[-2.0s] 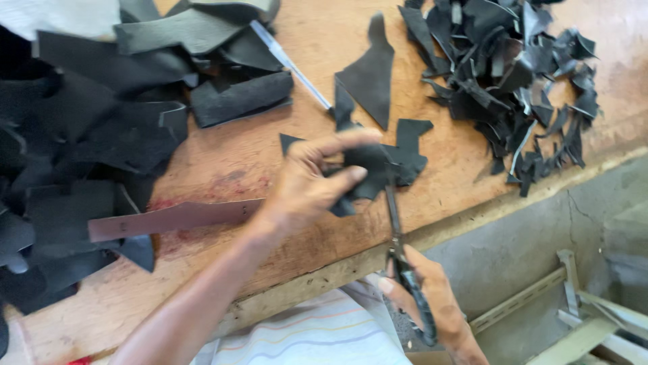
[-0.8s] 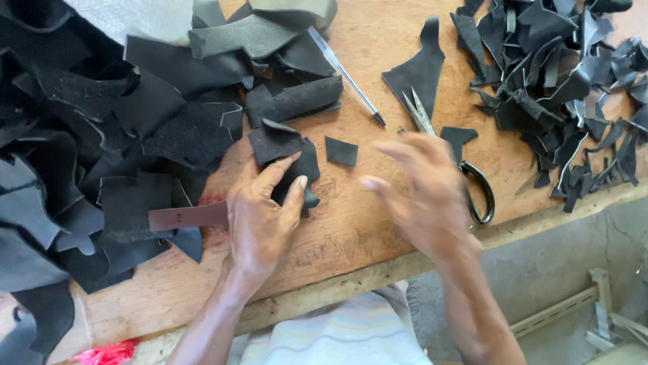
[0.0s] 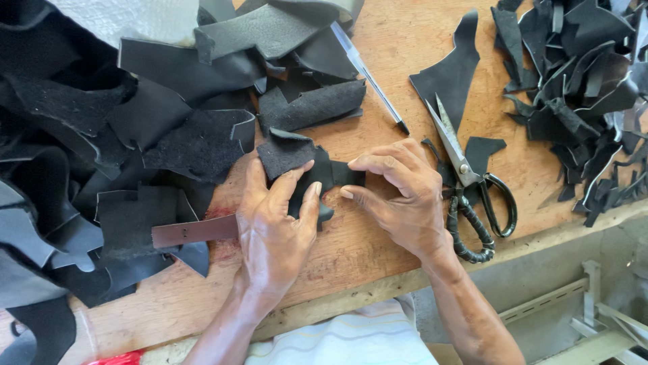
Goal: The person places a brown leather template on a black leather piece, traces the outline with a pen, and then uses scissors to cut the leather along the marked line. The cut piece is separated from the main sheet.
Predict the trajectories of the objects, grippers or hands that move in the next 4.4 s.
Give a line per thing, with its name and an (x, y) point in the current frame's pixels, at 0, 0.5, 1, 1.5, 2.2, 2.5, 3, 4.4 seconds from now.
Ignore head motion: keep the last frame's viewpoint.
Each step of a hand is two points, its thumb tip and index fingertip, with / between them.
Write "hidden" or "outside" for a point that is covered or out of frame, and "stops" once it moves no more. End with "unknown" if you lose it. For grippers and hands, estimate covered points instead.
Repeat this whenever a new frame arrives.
black-handled scissors: (465, 172) (465, 172) (465, 172) (465, 172) (468, 171) (498, 245) (437, 269) (427, 264)
irregular black leather piece with pointed tail: (304, 170) (304, 172) (303, 172) (304, 171) (360, 168) (382, 158) (413, 164) (406, 156)
small black leather trapezoid: (348, 174) (344, 174) (343, 174) (344, 174) (356, 171) (361, 169) (370, 167) (370, 167)
left hand: (316, 188)/(307, 163) (316, 189)/(308, 164) (316, 189)/(307, 163) (314, 188)/(304, 161) (363, 189)/(365, 149) (398, 175)/(397, 131) (421, 193)/(426, 116) (412, 192)/(408, 98)
right hand: (342, 195)/(354, 167) (344, 197)/(346, 173) (345, 198)/(345, 174) (344, 195)/(345, 173) (473, 218)/(480, 190) (465, 277)/(457, 277) (414, 308)/(419, 307) (408, 296)/(420, 304)

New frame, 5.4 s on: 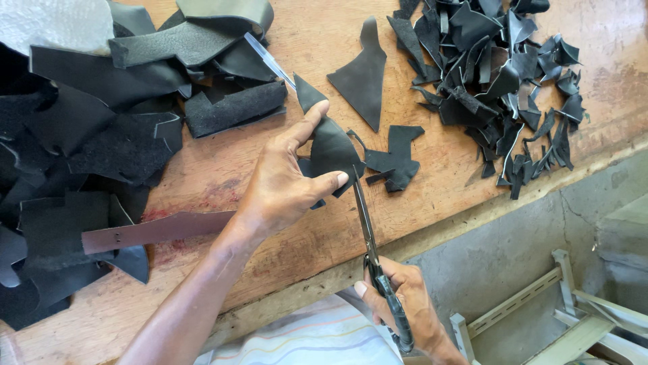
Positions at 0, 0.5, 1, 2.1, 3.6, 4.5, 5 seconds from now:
irregular black leather piece with pointed tail: (331, 150) (331, 150) (330, 148) (341, 163) (352, 170) (352, 175) (343, 181)
left hand: (343, 179)/(324, 101) (340, 173)/(324, 102) (341, 175)/(325, 101) (349, 188)/(349, 131) (359, 190)/(360, 136) (357, 180)/(356, 134) (347, 198)/(355, 137)
right hand: (359, 285)/(371, 294) (357, 286)/(372, 295) (357, 286)/(372, 293) (357, 286)/(370, 292) (359, 274)/(365, 279) (363, 293)/(367, 293) (366, 290)/(376, 293)

